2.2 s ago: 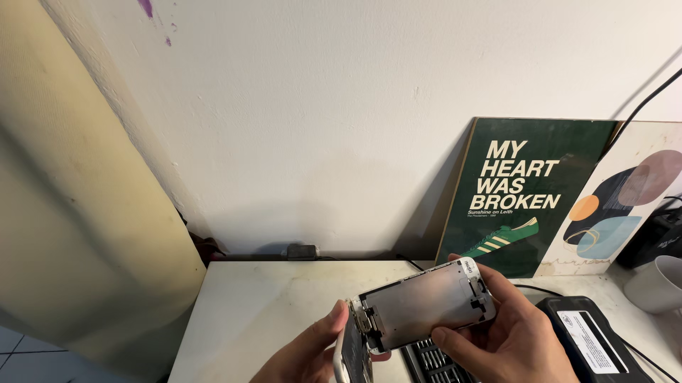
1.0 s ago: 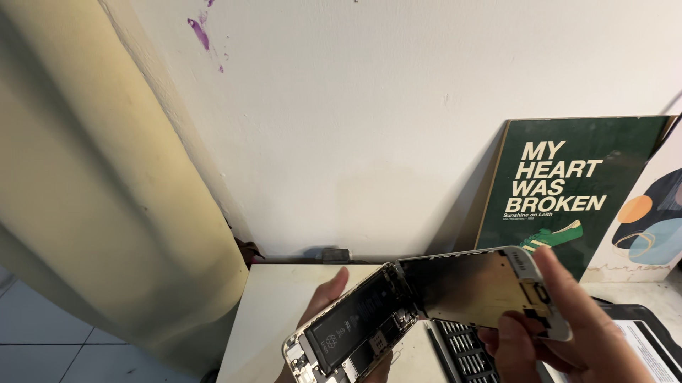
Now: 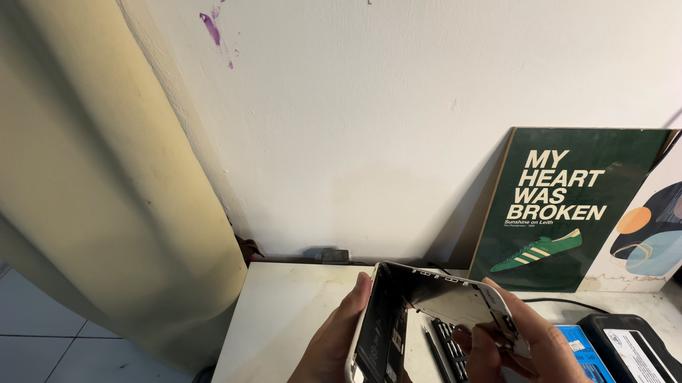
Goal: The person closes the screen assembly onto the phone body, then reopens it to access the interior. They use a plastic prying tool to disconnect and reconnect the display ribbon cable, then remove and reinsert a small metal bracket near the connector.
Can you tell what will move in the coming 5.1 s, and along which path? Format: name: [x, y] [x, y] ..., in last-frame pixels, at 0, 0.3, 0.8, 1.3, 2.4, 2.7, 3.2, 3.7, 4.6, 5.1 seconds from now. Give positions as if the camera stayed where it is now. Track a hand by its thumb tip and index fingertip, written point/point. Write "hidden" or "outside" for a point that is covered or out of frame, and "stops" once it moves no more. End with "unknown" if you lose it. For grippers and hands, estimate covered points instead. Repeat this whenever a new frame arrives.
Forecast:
white smartphone: [400, 319] [398, 320] [385, 326] [378, 326] [386, 291] [386, 275] [411, 284] [416, 283] [414, 288] [418, 289]
left hand: [356, 276]/[399, 292] [359, 269]/[399, 294] [362, 271]/[397, 283] [353, 275]/[392, 277] [348, 240]/[380, 223] [359, 236]/[373, 199] [371, 246]/[391, 193] [401, 250]/[409, 198] [402, 263]/[399, 213] [404, 267]/[399, 211]
right hand: [483, 327]/[490, 288] [469, 335]/[472, 296] [464, 346]/[448, 314] [387, 366]/[385, 336] [425, 357]/[393, 295] [415, 364]/[418, 281] [418, 362]/[426, 276] [428, 344]/[424, 272] [429, 356]/[419, 283] [426, 349]/[420, 279]

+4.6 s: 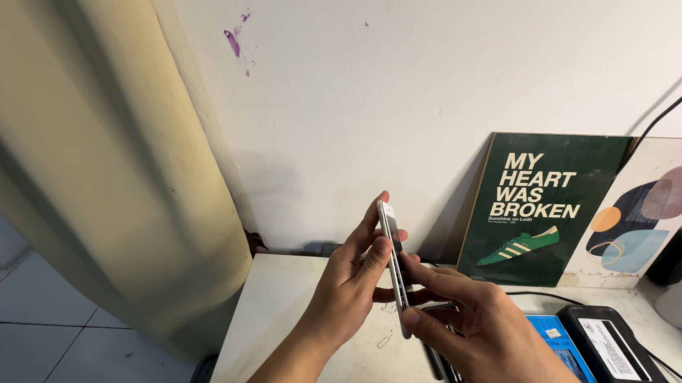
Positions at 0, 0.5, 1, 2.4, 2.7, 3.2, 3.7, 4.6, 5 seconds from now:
white smartphone: [395, 262] [398, 262] [395, 260] [424, 310] [384, 257] [391, 265] [397, 270] [388, 280] [393, 274]
left hand: [383, 236]/[385, 199] [386, 239]/[385, 197] [375, 239]/[378, 195] [360, 249]/[421, 234] [328, 223]/[369, 193] [337, 238]/[371, 191] [345, 268]/[377, 200] [329, 261]/[372, 210] [328, 267]/[376, 213]
right hand: [405, 318]/[401, 261] [404, 312]/[402, 258] [404, 306]/[403, 261] [440, 253]/[447, 238] [384, 330]/[411, 253] [396, 332]/[416, 247] [404, 327]/[420, 250] [419, 308]/[412, 259] [411, 325]/[419, 257]

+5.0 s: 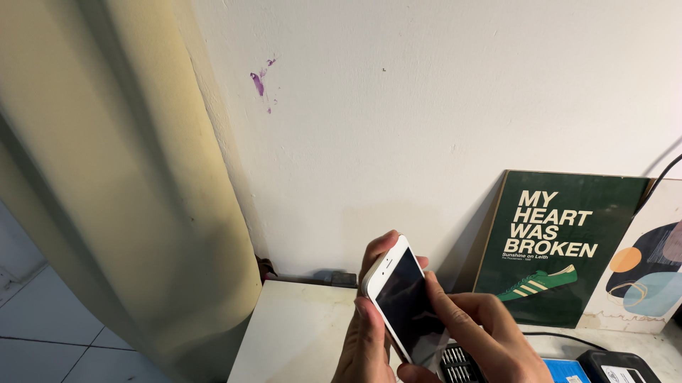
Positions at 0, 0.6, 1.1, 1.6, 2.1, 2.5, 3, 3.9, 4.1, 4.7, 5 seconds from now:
white smartphone: [405, 305] [414, 309] [409, 305] [404, 299] [422, 330] [420, 304] [426, 323] [424, 300] [417, 322] [413, 325] [409, 330]
left hand: [343, 297]/[388, 244] [367, 289]/[394, 240] [398, 291]/[408, 264] [383, 274]/[410, 249] [395, 325]/[398, 267] [409, 312]/[408, 299] [425, 335]/[428, 312] [419, 305]/[418, 288] [426, 315]/[425, 289] [410, 303]/[413, 284] [411, 301]/[410, 292]
right hand: [422, 359]/[430, 288] [430, 343]/[434, 284] [434, 333]/[434, 274] [452, 310]/[453, 310] [445, 329]/[452, 325] [469, 309]/[469, 293] [434, 319]/[439, 309] [459, 294]/[460, 282] [457, 288]/[448, 278] [433, 333]/[456, 352] [423, 331]/[427, 340]

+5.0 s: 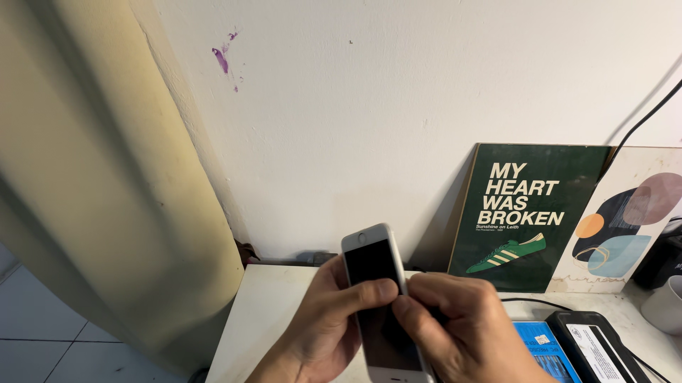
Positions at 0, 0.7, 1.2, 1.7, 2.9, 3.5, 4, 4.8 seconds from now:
white smartphone: [384, 305] [358, 283] [375, 277] [369, 285] [411, 302] [380, 277] [380, 278] [386, 299]
left hand: [384, 276]/[384, 267] [371, 255]/[373, 263] [399, 304]/[392, 275] [396, 278]/[398, 275] [408, 317]/[410, 284] [395, 288]/[400, 267] [392, 281]/[398, 264] [368, 249]/[426, 282]
right hand: [398, 305]/[403, 313] [401, 328]/[426, 346] [421, 310]/[417, 315] [408, 311]/[414, 298] [428, 305]/[435, 291] [413, 283]/[412, 269] [409, 279]/[407, 265] [425, 284]/[431, 268]

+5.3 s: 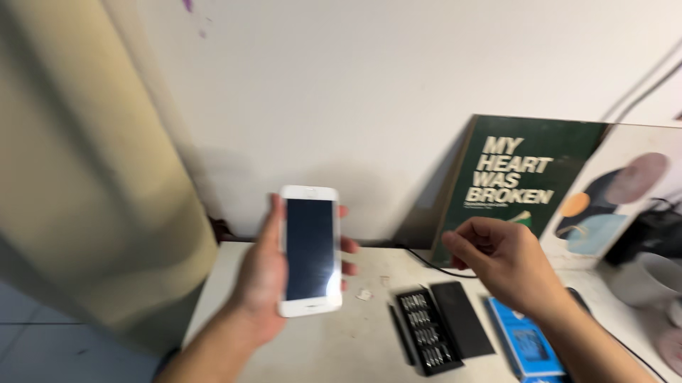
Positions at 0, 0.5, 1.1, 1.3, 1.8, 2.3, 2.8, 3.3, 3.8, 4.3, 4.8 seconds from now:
white smartphone: [311, 251] [301, 254] [323, 259] [321, 252] [345, 281] [347, 282] [347, 280] [353, 287] [366, 313] [373, 328] [394, 332]
white plastic card with black magnetic stripe: [556, 321] [556, 321] [489, 285] [413, 318] [430, 261] [427, 263] [391, 266] hidden hidden hidden [398, 280]
left hand: [270, 195]/[341, 216] [266, 192]/[334, 216] [277, 200]/[335, 217] [290, 199]/[335, 213] [357, 252]/[375, 254] [360, 252]/[380, 253] [358, 248]/[382, 254] [368, 263]/[384, 272] [394, 300]/[398, 316] [389, 305]/[402, 342] [396, 317]/[409, 348]
right hand: [446, 236]/[447, 245] [546, 291]/[567, 302] [484, 284]/[489, 289] [414, 307]/[408, 298] [431, 259]/[431, 242] [432, 260]/[434, 246] [426, 258]/[427, 240] [421, 266]/[425, 255] [430, 250]/[440, 271] [411, 268]/[427, 289] [408, 279]/[418, 291]

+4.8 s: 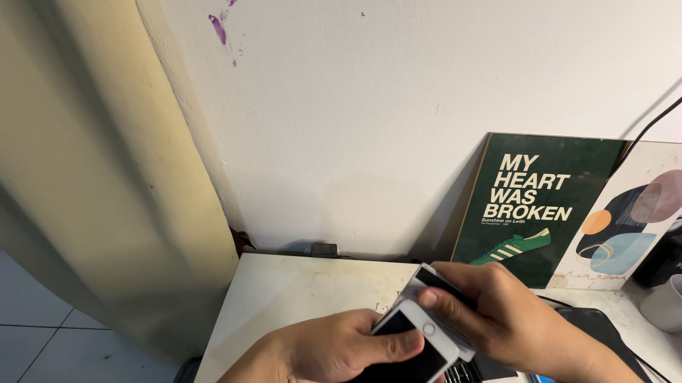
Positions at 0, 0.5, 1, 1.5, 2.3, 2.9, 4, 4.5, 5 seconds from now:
white smartphone: [410, 349] [349, 307] [357, 301] [369, 311] [378, 255] [379, 254] [414, 289] [414, 286] [391, 271]
white plastic card with black magnetic stripe: [439, 303] [534, 331] [582, 349] stops
left hand: [414, 334]/[425, 366] [364, 245]/[386, 291] [338, 228]/[392, 279] [360, 241]/[392, 284] [379, 255]/[391, 254] [378, 247]/[389, 252] [378, 334]/[392, 244] [383, 341]/[389, 242] [382, 345]/[361, 254]
right hand: [425, 295]/[435, 307] [543, 336]/[537, 322] [587, 353]/[608, 319] [361, 274]/[380, 247] [371, 288]/[391, 234] [367, 304]/[412, 197] [379, 334]/[404, 253] [384, 333]/[404, 252] [410, 311]/[402, 251]

